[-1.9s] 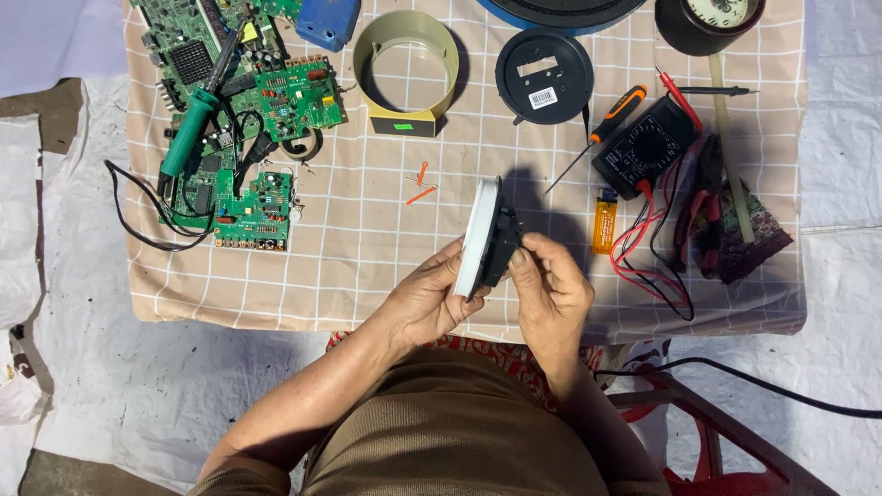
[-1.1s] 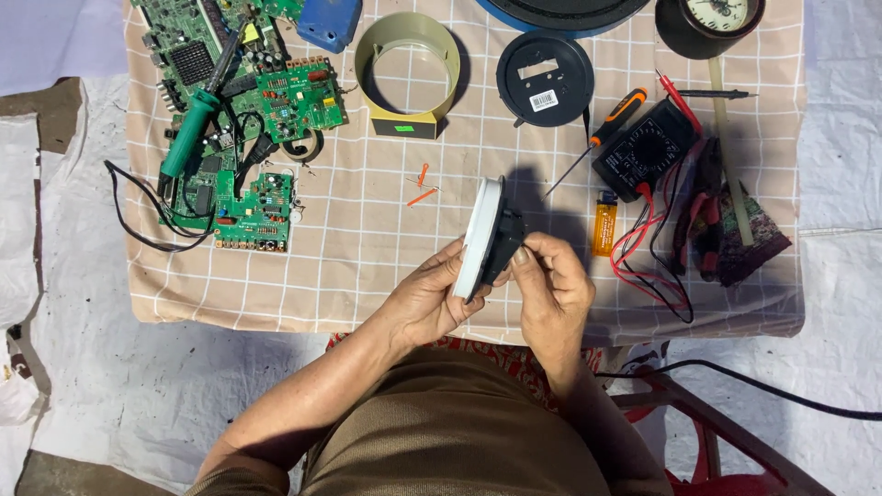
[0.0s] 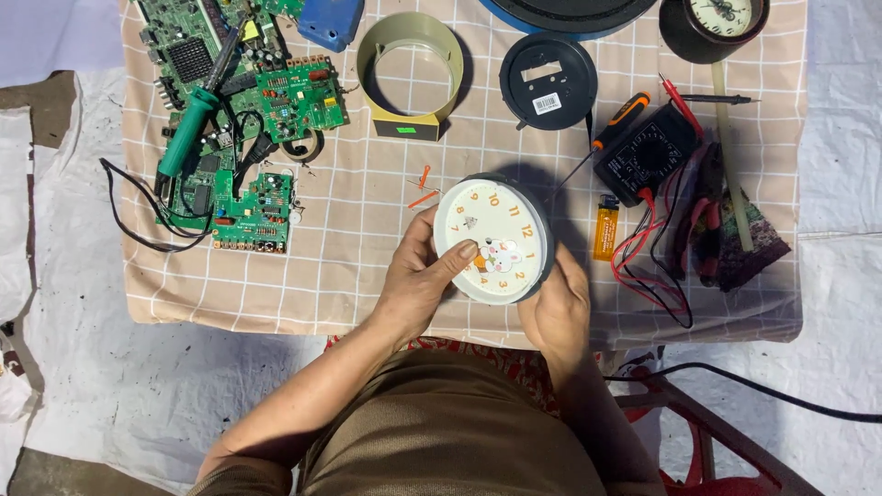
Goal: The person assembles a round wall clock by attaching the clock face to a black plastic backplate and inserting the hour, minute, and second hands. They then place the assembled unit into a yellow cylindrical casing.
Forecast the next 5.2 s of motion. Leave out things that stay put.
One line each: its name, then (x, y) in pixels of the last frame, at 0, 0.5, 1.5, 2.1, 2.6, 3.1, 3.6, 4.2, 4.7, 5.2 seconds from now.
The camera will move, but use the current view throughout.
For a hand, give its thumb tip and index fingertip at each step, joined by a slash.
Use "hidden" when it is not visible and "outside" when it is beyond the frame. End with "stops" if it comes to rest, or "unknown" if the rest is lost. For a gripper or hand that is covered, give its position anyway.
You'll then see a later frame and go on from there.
white clock face with black backplate: (491, 241) (492, 246) (488, 247) (486, 247) (483, 247) (453, 248) (452, 245) (477, 230) (487, 235) (490, 239)
left hand: (467, 243)/(458, 209) (471, 250)/(456, 204) (464, 244)/(467, 213) (465, 249)/(468, 211) (465, 254)/(476, 217) (462, 269)/(473, 253) (455, 261)/(466, 248) (465, 232)/(438, 201) (469, 227)/(463, 231) (473, 229)/(470, 235)
right hand: (539, 252)/(525, 232) (549, 256)/(520, 237) (516, 278)/(517, 221) (491, 298)/(525, 212) (484, 295)/(512, 226) (462, 284)/(477, 239) (441, 293)/(469, 241) (514, 252)/(495, 222) (526, 225)/(501, 218) (514, 228)/(501, 228)

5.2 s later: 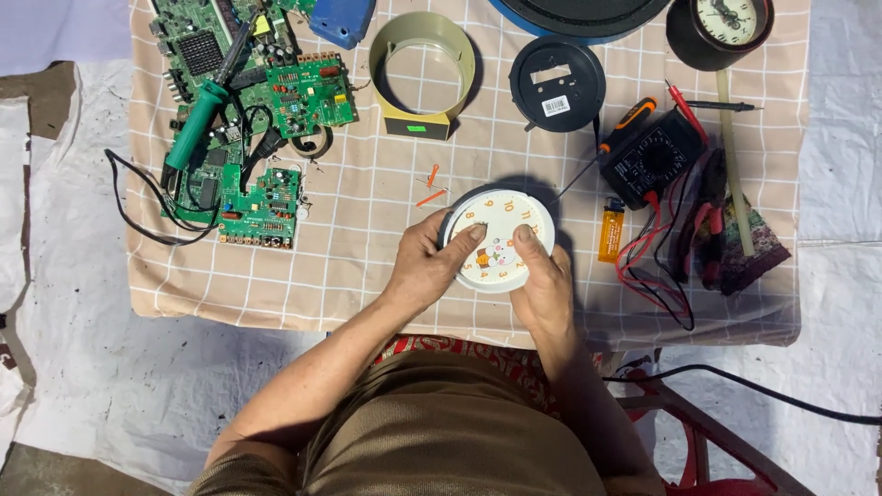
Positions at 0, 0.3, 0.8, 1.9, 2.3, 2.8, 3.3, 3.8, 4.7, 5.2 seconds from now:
white clock face with black backplate: (500, 238) (496, 229) (484, 223) (341, 145) (350, 151) (351, 146) (356, 146) (361, 147) stops
left hand: (485, 228)/(481, 234) (482, 227)/(479, 221) (466, 221)/(460, 210) (322, 145)/(317, 139) (335, 148)/(330, 144) (336, 143)/(335, 142) (340, 142)/(338, 140) (347, 142)/(344, 139) stops
right hand: (524, 228)/(510, 229) (521, 219)/(507, 220) (496, 224)/(497, 220) (451, 145)/(447, 141) (448, 152)/(440, 150) (432, 171)/(419, 169) (447, 166)/(434, 163) (451, 168)/(447, 164) (427, 187)/(423, 167) (428, 189)/(421, 167)

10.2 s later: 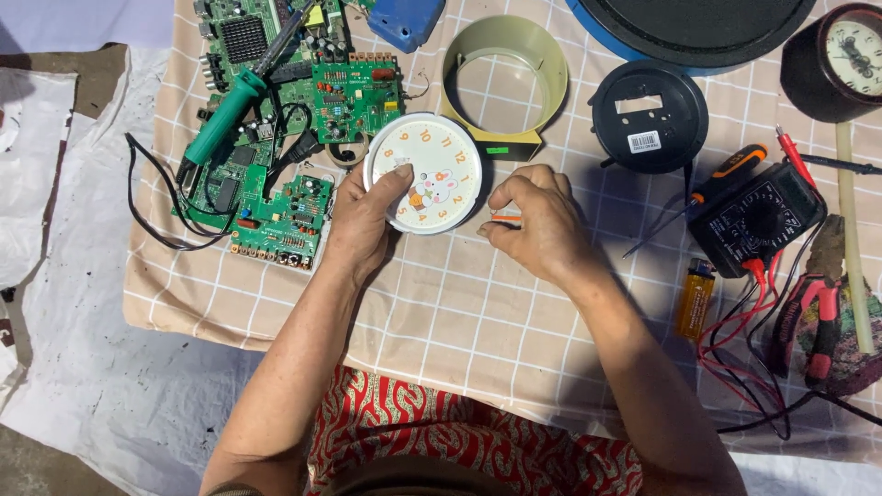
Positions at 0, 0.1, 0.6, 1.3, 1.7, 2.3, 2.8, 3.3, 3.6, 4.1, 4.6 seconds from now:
white clock face with black backplate: (423, 174) (423, 173) (425, 172) (425, 173) (424, 174) (422, 172) (421, 177) (546, 157) (559, 169) (553, 173) (556, 175)
small metal nut: hidden hidden hidden hidden (495, 217) (492, 212) (577, 159) (653, 144) (617, 156) (557, 176) (554, 180)
left hand: (409, 168)/(405, 159) (409, 167)/(405, 160) (410, 168)/(405, 160) (411, 168)/(407, 160) (409, 168)/(404, 160) (408, 167)/(403, 158) (409, 173)/(400, 163) (534, 149)/(525, 139) (551, 162)/(541, 158) (543, 169)/(534, 155) (544, 171)/(535, 152)
right hand: (489, 233)/(495, 207) (489, 233)/(495, 208) (489, 234)/(495, 210) (490, 234)/(497, 210) (489, 235)/(500, 212) (490, 216)/(495, 199) (577, 154)/(584, 140) (653, 138)/(663, 130) (637, 161)/(635, 152) (567, 187)/(557, 174) (565, 187)/(559, 174)

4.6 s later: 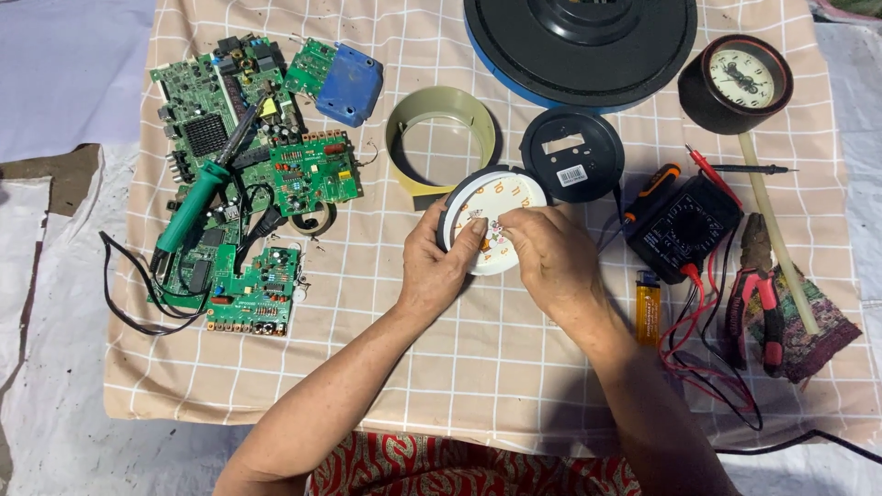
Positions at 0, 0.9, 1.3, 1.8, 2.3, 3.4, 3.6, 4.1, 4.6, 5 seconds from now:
white clock face with black backplate: (495, 222) (498, 225) (498, 223) (502, 229) (500, 232) (503, 237) stops
small metal nut: (498, 225) (497, 229) (497, 227) (501, 235) (499, 238) (502, 241) stops
left hand: (483, 220)/(473, 204) (490, 235)/(466, 191) (490, 235)/(464, 187) (493, 240)/(465, 191) (492, 243)/(464, 191) (493, 240)/(482, 213) (493, 237)/(481, 210) (499, 252)/(483, 210) stops
right hand: (508, 229)/(500, 219) (504, 232)/(502, 224) (510, 232)/(551, 177) (501, 240)/(535, 194) (501, 242)/(534, 197) (500, 246)/(531, 210) (503, 244)/(531, 210) (509, 251)/(537, 215) stops

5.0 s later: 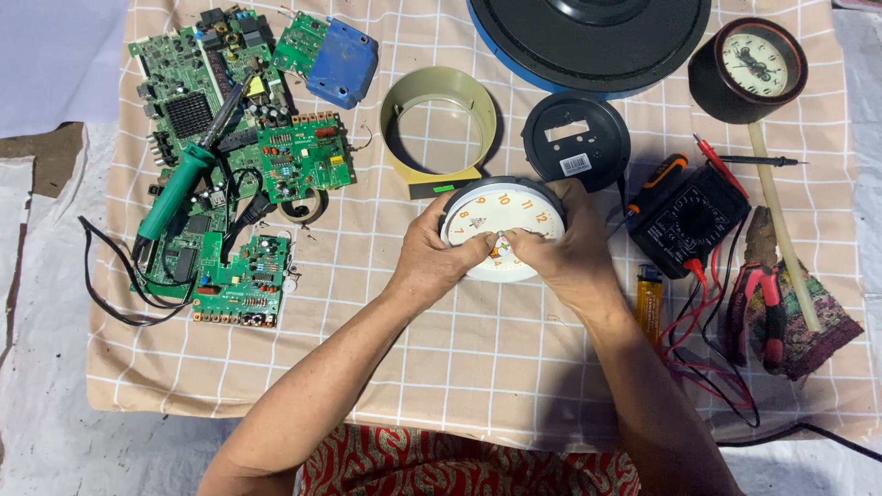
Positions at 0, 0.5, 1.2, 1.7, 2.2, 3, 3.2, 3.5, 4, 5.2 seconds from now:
white clock face with black backplate: (502, 230) (505, 230) (505, 230) (503, 233) (505, 229) (483, 204) (413, 147) (404, 145) (406, 147) (428, 158)
small metal nut: (499, 234) (502, 235) (502, 236) (500, 237) (502, 233) (480, 206) (413, 151) (401, 151) (405, 152) (424, 162)
left hand: (492, 245)/(481, 198) (497, 244)/(481, 197) (494, 242)/(485, 201) (492, 243)/(483, 203) (490, 243)/(484, 201) (469, 215)/(458, 187) (398, 160)/(389, 146) (386, 154)/(379, 150) (385, 159)/(380, 155) (405, 171)/(400, 157)
right hand: (510, 241)/(534, 208) (505, 241)/(531, 206) (508, 245)/(534, 206) (505, 243)/(530, 204) (505, 243)/(530, 198) (522, 211)/(542, 170) (524, 207)/(525, 195) (486, 239)/(480, 230) (489, 226)/(483, 211) (486, 227)/(481, 218)

